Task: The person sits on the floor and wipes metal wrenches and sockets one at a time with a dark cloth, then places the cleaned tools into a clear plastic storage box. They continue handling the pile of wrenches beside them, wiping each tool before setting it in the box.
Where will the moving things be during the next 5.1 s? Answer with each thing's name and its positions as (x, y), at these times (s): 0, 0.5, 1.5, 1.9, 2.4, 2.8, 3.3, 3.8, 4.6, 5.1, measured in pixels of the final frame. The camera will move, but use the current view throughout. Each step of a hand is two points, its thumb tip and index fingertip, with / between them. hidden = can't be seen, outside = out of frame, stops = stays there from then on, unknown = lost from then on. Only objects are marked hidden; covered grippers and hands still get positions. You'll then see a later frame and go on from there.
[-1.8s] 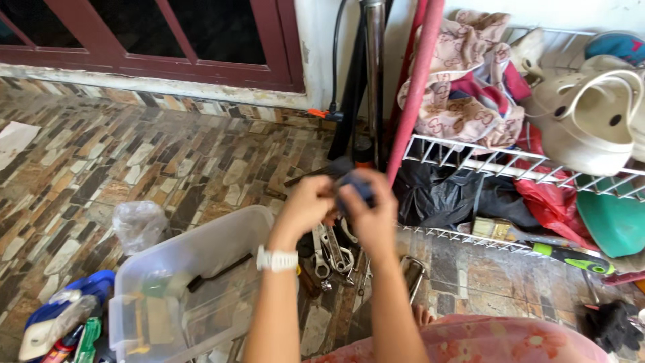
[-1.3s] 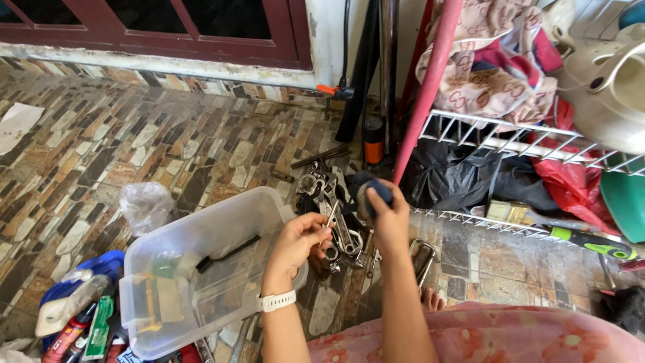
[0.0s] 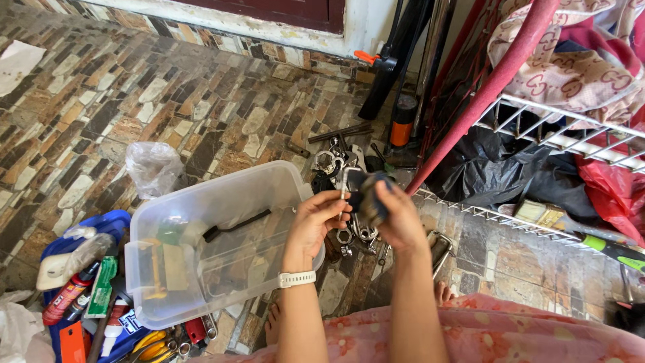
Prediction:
dark blue cloth: (370, 195) (360, 197) (367, 203) (334, 209) (357, 209) (350, 209) (348, 223) (355, 196) (357, 191) (359, 197)
silver L-shaped hex key: (344, 189) (340, 194) (333, 206) (321, 203) (306, 200) (307, 198) (309, 195) (321, 196) (341, 198) (322, 195)
left hand: (340, 204)/(344, 196) (357, 211)/(359, 212) (321, 190)/(328, 192) (319, 188)/(326, 186) (286, 180)/(288, 169) (339, 190)/(340, 187) (300, 183)/(304, 179) (345, 203)/(350, 212) (341, 205)/(346, 211) (316, 179)/(323, 176)
right hand: (380, 183)/(370, 181) (354, 192)/(356, 195) (357, 204)/(358, 193) (320, 214)/(322, 207) (346, 204)/(345, 202) (336, 213)/(339, 211) (339, 219)/(342, 213) (343, 197)/(347, 187) (368, 180)/(361, 179) (360, 185)/(355, 182)

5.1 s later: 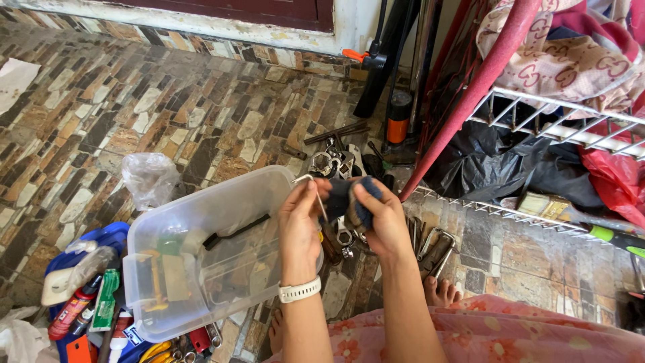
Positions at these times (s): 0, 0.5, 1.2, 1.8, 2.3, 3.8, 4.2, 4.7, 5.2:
dark blue cloth: (356, 199) (333, 210) (333, 217) (337, 205) (352, 206) (357, 215) (316, 211) (314, 198) (317, 198)
silver L-shaped hex key: (319, 199) (316, 189) (318, 195) (307, 186) hidden hidden hidden hidden hidden
small silver wrench: hidden hidden hidden hidden hidden (297, 234) (297, 234) (299, 226) (284, 233)
left hand: (311, 183)/(318, 180) (316, 191)/(318, 186) (313, 184)/(316, 179) (315, 185)/(309, 182) (339, 182)/(335, 182) (280, 191)/(280, 194) (276, 228)/(277, 228) (297, 225)/(299, 223) (282, 225)/(284, 228)
right hand: (356, 186)/(352, 184) (320, 210)/(321, 207) (317, 218)/(321, 215) (329, 216)/(330, 203) (336, 206)/(344, 192) (343, 212)/(351, 208) (297, 214)/(310, 208) (296, 201)/(309, 199) (298, 204)/(316, 201)

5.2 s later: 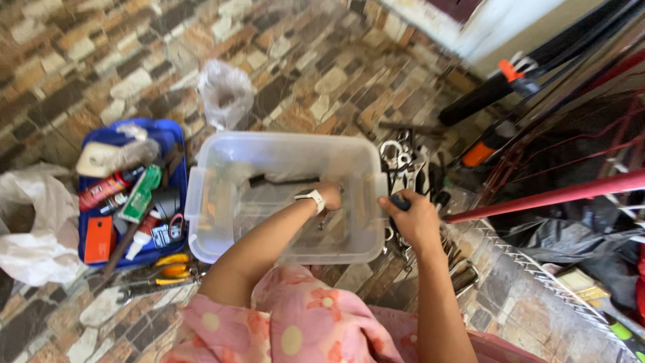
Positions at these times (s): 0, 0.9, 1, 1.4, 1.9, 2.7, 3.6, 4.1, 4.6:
dark blue cloth: (400, 201) (592, 158) (535, 173) (498, 208) (552, 225) (492, 212) (458, 228) (453, 235) (445, 244)
small silver wrench: (329, 212) (602, 128) (568, 162) (534, 192) (498, 223) (507, 181) (443, 194) (433, 199) (406, 187)
left hand: (330, 203)/(329, 206) (556, 156)/(557, 141) (517, 188)/(523, 171) (496, 228)/(489, 226) (481, 228)/(473, 229) (466, 226)/(465, 235) (451, 197)/(443, 197) (433, 188)/(441, 186) (396, 170)/(407, 166)
right hand: (380, 200)/(395, 202) (583, 161)/(590, 139) (530, 172)/(533, 155) (500, 202)/(501, 193) (558, 216)/(559, 208) (489, 205)/(489, 202) (438, 233)/(453, 210) (435, 239)/(442, 223) (433, 248)/(437, 237)

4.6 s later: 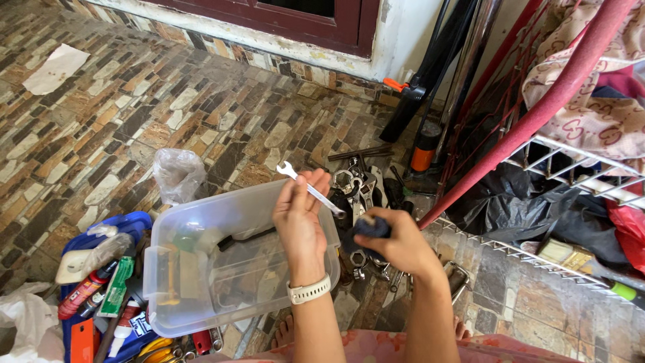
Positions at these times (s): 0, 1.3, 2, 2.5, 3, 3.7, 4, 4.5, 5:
dark blue cloth: (368, 230) (396, 200) (395, 201) (390, 202) (370, 213) (383, 216) (366, 225) (391, 203) (392, 205)
small silver wrench: (310, 190) hidden (382, 195) (395, 179) (361, 192) (366, 190) (331, 200) hidden hidden
left hand: (301, 179)/(311, 174) (379, 214)/(376, 225) (376, 205)/(376, 224) (376, 218)/(381, 225) (359, 187)/(354, 187) (361, 186)/(372, 186) (313, 178)/(325, 174) (378, 208)/(378, 218) (380, 208)/(373, 219)
right hand: (358, 237)/(361, 226) (390, 192)/(391, 193) (393, 193)/(394, 190) (380, 195)/(381, 193) (363, 218)/(364, 195) (363, 220)/(364, 204) (357, 237)/(361, 228) (386, 198)/(386, 192) (386, 197)/(388, 204)

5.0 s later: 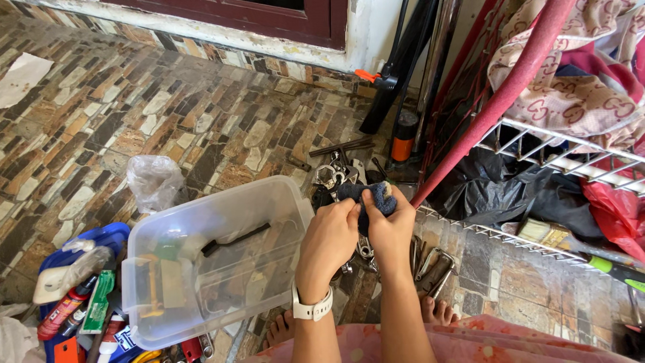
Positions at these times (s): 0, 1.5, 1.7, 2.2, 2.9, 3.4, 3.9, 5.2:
dark blue cloth: (372, 200) (360, 204) (348, 205) (364, 211) (375, 198) (437, 237) (453, 241) (304, 224)
small silver wrench: hidden (337, 193) (335, 184) (327, 189) (334, 183) (399, 228) (401, 232) hidden
small black brush: (235, 240) (235, 240) (235, 240) (235, 240) (235, 240) (235, 240) (235, 240) (246, 229)
left hand: (359, 204)/(353, 216) (328, 181)/(343, 188) (326, 182)/(338, 180) (320, 185)/(327, 176) (334, 184)/(337, 174) (397, 238)/(398, 231) (401, 240)/(401, 236) (263, 229)/(264, 231)
right hand: (365, 193)/(368, 199) (345, 200)/(344, 191) (334, 207)/(336, 193) (351, 206)/(353, 209) (361, 190)/(363, 196) (427, 227)/(447, 221) (447, 232)/(460, 232) (288, 225)/(296, 218)

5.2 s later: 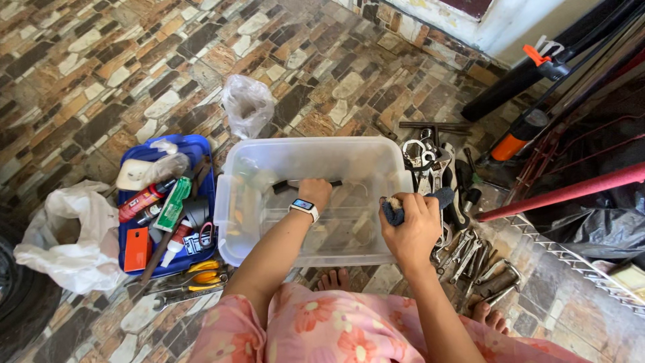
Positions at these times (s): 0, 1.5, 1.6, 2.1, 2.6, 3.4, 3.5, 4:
dark blue cloth: (401, 208) (525, 221) (504, 224) (460, 208) (415, 184) (419, 184) (420, 183) (302, 141)
clear plastic storage box: (314, 202) (314, 202) (314, 202) (314, 202) (316, 202) (318, 173) (320, 177) (325, 177)
left hand: (324, 189)/(323, 191) (470, 198)/(485, 169) (462, 198)/(462, 174) (399, 191)/(392, 184) (234, 187)/(207, 169) (236, 194)/(225, 183) (246, 193)/(237, 180) (260, 196)/(250, 169)
right hand: (382, 203)/(394, 198) (519, 206)/(519, 213) (499, 213)/(501, 221) (444, 205)/(458, 209) (392, 195)/(416, 180) (401, 181)/(408, 175) (405, 178)/(428, 169) (274, 174)/(264, 159)

